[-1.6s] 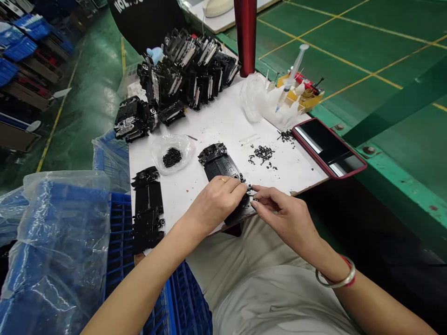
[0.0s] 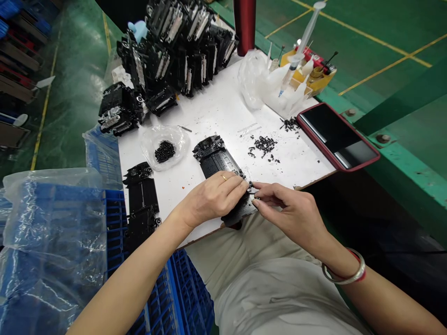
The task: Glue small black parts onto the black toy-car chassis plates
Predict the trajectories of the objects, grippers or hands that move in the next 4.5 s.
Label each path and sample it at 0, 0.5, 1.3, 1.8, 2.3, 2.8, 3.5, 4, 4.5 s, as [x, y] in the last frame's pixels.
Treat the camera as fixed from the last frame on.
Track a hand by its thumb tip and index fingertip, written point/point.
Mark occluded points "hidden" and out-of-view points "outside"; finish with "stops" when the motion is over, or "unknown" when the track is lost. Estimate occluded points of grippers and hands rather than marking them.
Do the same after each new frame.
black toy-car chassis plate: [219, 169] [220, 170] [223, 179] [221, 183] [217, 179] [213, 192] [193, 203] [196, 202] [196, 200]
left hand: [243, 188]/[248, 188] [243, 190]/[250, 188] [228, 192]/[245, 176] [231, 231]/[219, 203] [234, 232]/[215, 204] [217, 238]/[213, 207] [191, 241]/[205, 208] [194, 241]/[204, 207] [190, 234]/[196, 206]
right hand: [258, 201]/[256, 199] [257, 201]/[257, 198] [257, 202]/[257, 200] [256, 205]/[259, 203] [254, 218]/[255, 209] [218, 161]/[215, 160] [158, 156]/[164, 153] [150, 149]/[152, 151] [144, 151]/[149, 154]

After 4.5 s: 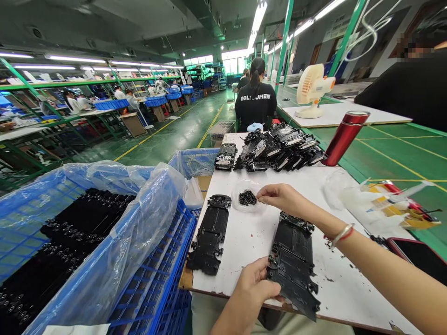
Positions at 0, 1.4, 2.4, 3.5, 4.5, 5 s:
left hand: [280, 290]/[287, 265] [285, 280]/[287, 260] [286, 279]/[287, 261] [284, 280]/[279, 256] [282, 286]/[282, 257] [277, 275]/[279, 251]
right hand: [260, 198]/[257, 200] [322, 202]/[320, 203] [350, 227]/[343, 223] [251, 198]/[250, 198] [252, 195]/[250, 193] [275, 225]/[275, 228]

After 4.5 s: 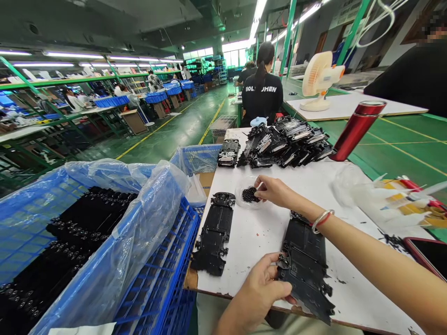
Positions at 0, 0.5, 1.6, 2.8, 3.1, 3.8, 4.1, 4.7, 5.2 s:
black toy-car chassis plate: [305, 262] [302, 266] [297, 256] [298, 258] [298, 258] [295, 261] [295, 262] [305, 261] [307, 263]
left hand: [293, 291]/[291, 258] [288, 278]/[289, 252] [284, 280]/[276, 259] [282, 280]/[277, 262] [284, 282]/[279, 262] [283, 284]/[279, 263] [274, 268]/[278, 270] [281, 267]/[279, 262] [284, 269]/[279, 264]
right hand: [258, 193]/[255, 191] [285, 226]/[284, 228] [289, 260]/[287, 261] [292, 260]/[285, 263] [293, 263]/[284, 262] [292, 265]/[281, 263] [292, 267]/[283, 266] [298, 272]/[287, 271] [299, 274]/[290, 272]

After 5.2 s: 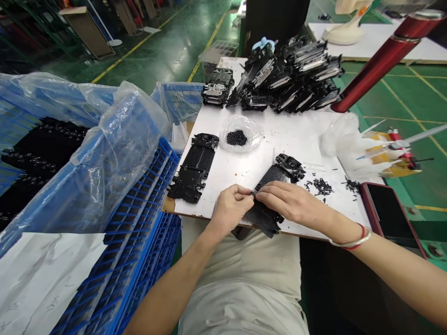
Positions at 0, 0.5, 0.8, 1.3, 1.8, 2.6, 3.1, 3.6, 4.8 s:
black toy-car chassis plate: [275, 193] [277, 194] [283, 193] [293, 193] [283, 192] [287, 192] [266, 190] [243, 188] [210, 188]
black toy-car chassis plate: [194, 167] [194, 167] [194, 167] [194, 167] [194, 167] [199, 165] [196, 161] [167, 159] [203, 201]
left hand: [253, 198]/[250, 195] [250, 204]/[248, 200] [252, 209]/[250, 203] [253, 214]/[251, 207] [257, 208]/[251, 204] [213, 165]/[201, 155] [216, 165]/[209, 162] [165, 146]/[168, 156] [205, 176]/[205, 181]
right hand: [264, 200]/[257, 198] [305, 208]/[301, 204] [313, 214]/[308, 209] [305, 231]/[301, 225] [290, 253]/[283, 231] [285, 244]/[282, 233] unknown

